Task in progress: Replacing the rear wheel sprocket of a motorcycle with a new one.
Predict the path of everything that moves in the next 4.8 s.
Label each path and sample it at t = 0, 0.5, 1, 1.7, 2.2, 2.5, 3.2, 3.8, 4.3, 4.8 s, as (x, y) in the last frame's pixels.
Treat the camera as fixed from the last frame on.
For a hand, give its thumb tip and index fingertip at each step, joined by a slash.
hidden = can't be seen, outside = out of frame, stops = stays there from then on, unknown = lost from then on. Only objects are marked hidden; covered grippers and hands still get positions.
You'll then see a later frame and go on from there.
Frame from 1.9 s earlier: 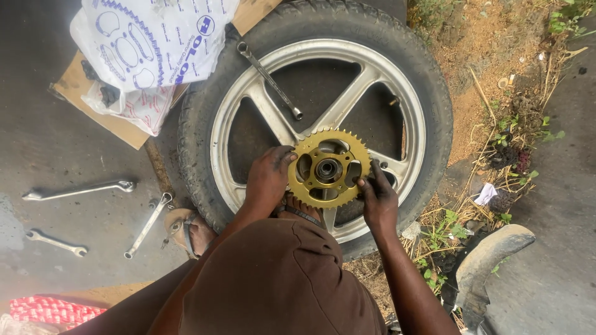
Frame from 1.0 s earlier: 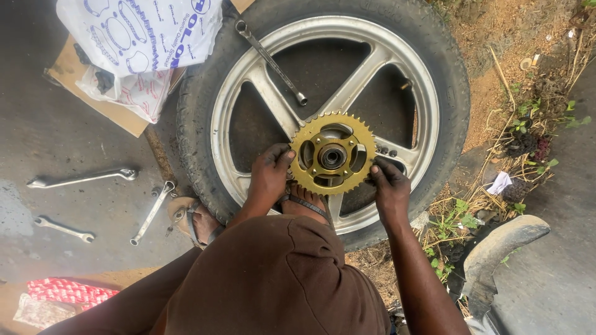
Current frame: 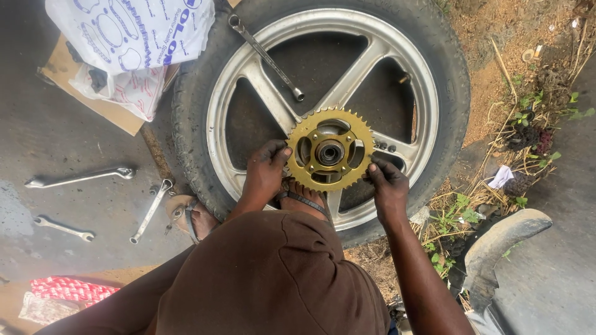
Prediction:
small dark nut: (391, 148) (391, 148) (391, 148) (391, 148) (391, 148) (387, 151) (347, 151) (350, 144) (348, 141) (337, 141)
left hand: (289, 149)/(289, 149) (290, 147)/(289, 147) (260, 154)/(255, 142) (256, 146)/(252, 139) stops
right hand: (372, 167)/(370, 160) (372, 166)/(370, 160) (419, 166)/(426, 165) (384, 149)/(390, 146) (429, 154)/(423, 155) (387, 149)/(396, 151) (361, 152)/(355, 143) (356, 151)/(355, 140) (349, 146)/(354, 140) (335, 150)/(338, 135)

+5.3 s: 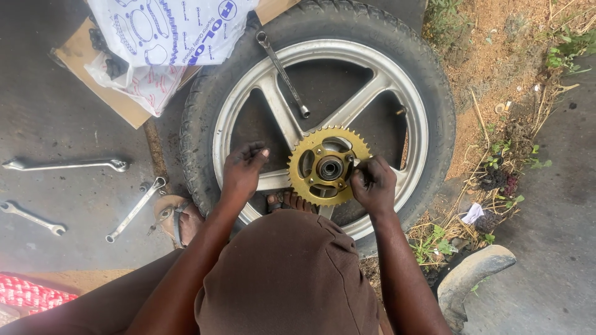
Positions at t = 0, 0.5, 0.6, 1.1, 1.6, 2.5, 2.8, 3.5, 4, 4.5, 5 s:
small dark nut: hidden hidden hidden (355, 189) (342, 182) (341, 184) (341, 184) hidden hidden hidden hidden
right hand: (360, 171)/(359, 170) (357, 168)/(358, 168) (352, 165)/(354, 158) (353, 195)/(354, 185) (338, 192)/(342, 180) (342, 197)/(345, 187) (347, 201)/(346, 199) (310, 188)/(317, 177) (310, 182)/(318, 175) stops

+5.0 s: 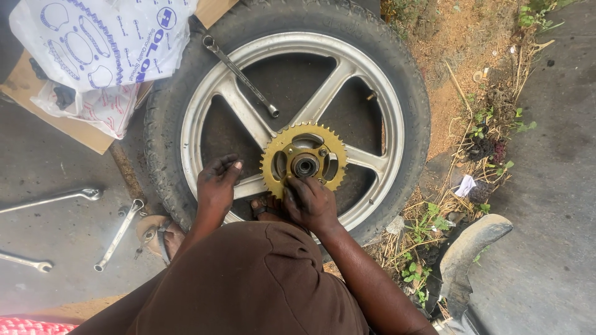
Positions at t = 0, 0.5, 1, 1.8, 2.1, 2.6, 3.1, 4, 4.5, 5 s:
dark double-ended ring spanner: (241, 77) (241, 77) (241, 77) (241, 77) (241, 77) (241, 77) (241, 77) (241, 77) (256, 92) (353, 183)
small dark nut: hidden hidden hidden (297, 168) (281, 155) (283, 151) (291, 150) (283, 150) hidden hidden
left hand: (239, 164)/(236, 158) (239, 163)/(236, 157) (238, 164)/(235, 158) (236, 164)/(234, 159) (235, 166)/(233, 160) (235, 165)/(233, 159) (235, 165)/(233, 160) (229, 165)/(227, 160) (185, 162)/(197, 139) (212, 166)/(229, 122)
right hand: (286, 191)/(291, 177) (283, 187)/(297, 185) (293, 192)/(298, 191) (303, 171)/(304, 162) (282, 158)/(288, 146) (284, 161)/(287, 149) (293, 160)/(298, 163) (282, 158)/(287, 149) (238, 102)/(252, 94) (340, 201)/(345, 178)

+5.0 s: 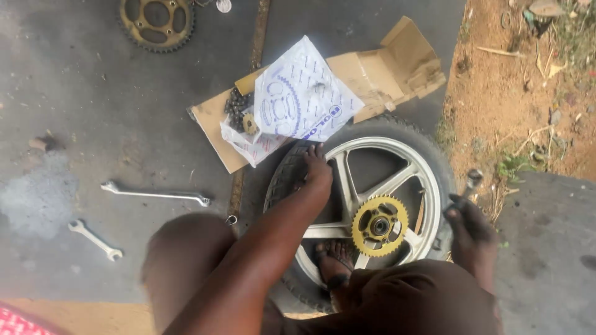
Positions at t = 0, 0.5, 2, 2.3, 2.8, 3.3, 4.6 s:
dark double-ended ring spanner: (461, 205) outside (401, 235) (379, 230) (373, 228) (406, 228) (437, 206)
left hand: (300, 186)/(323, 158) (315, 171)/(313, 163) (391, 206)/(389, 203) (399, 207)/(399, 200) (395, 203)/(394, 198) (391, 204)/(390, 197) (411, 175)/(422, 151)
right hand: (451, 214)/(453, 202) outside/(525, 324) (393, 230)/(388, 230) (374, 230)/(366, 230) (370, 229)/(360, 227) (407, 225)/(405, 230) (440, 204)/(439, 209)

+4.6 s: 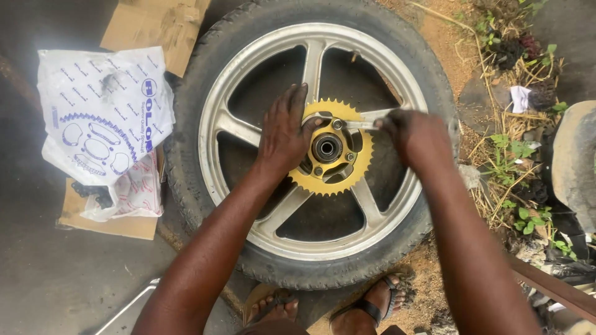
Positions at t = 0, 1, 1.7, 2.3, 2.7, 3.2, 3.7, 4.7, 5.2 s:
dark double-ended ring spanner: (382, 125) (388, 122) (391, 168) (373, 185) (360, 201) (397, 160) (393, 155) (358, 157) (351, 168)
left hand: (319, 123)/(302, 87) (307, 108)/(297, 110) (302, 108)/(293, 111) (310, 113)/(299, 116) (301, 113)/(295, 118) (309, 118)/(305, 124) (306, 115)/(303, 123) (306, 115)/(305, 127) (305, 119)/(306, 131)
right hand: (380, 123)/(388, 125) (388, 128)/(404, 121) (392, 164)/(394, 173) (371, 188)/(387, 192) (354, 200)/(370, 218) (399, 158)/(399, 168) (396, 165)/(413, 169) (355, 154)/(366, 156) (346, 167)/(360, 185)

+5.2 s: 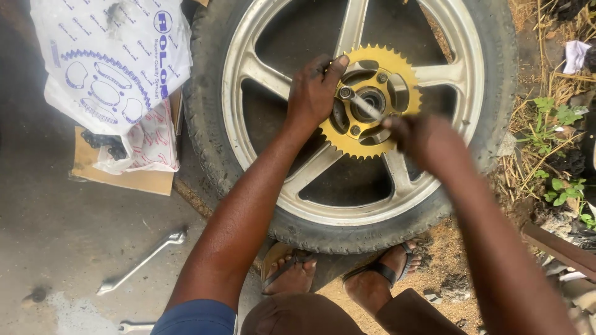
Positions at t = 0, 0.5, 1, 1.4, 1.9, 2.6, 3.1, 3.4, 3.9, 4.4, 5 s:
dark double-ended ring spanner: (389, 124) (438, 148) (445, 135) (383, 170) (435, 149) (437, 126) (387, 174) (435, 143) (442, 109) (433, 133) (457, 133)
right hand: (385, 123)/(395, 144) (454, 148)/(435, 168) (443, 135)/(457, 146) (384, 165)/(381, 162) (434, 145)/(431, 149) (425, 123)/(441, 119) (393, 164)/(380, 171) (437, 138)/(433, 143) (431, 114)/(443, 115) (423, 128)/(427, 128) (431, 123)/(437, 121)

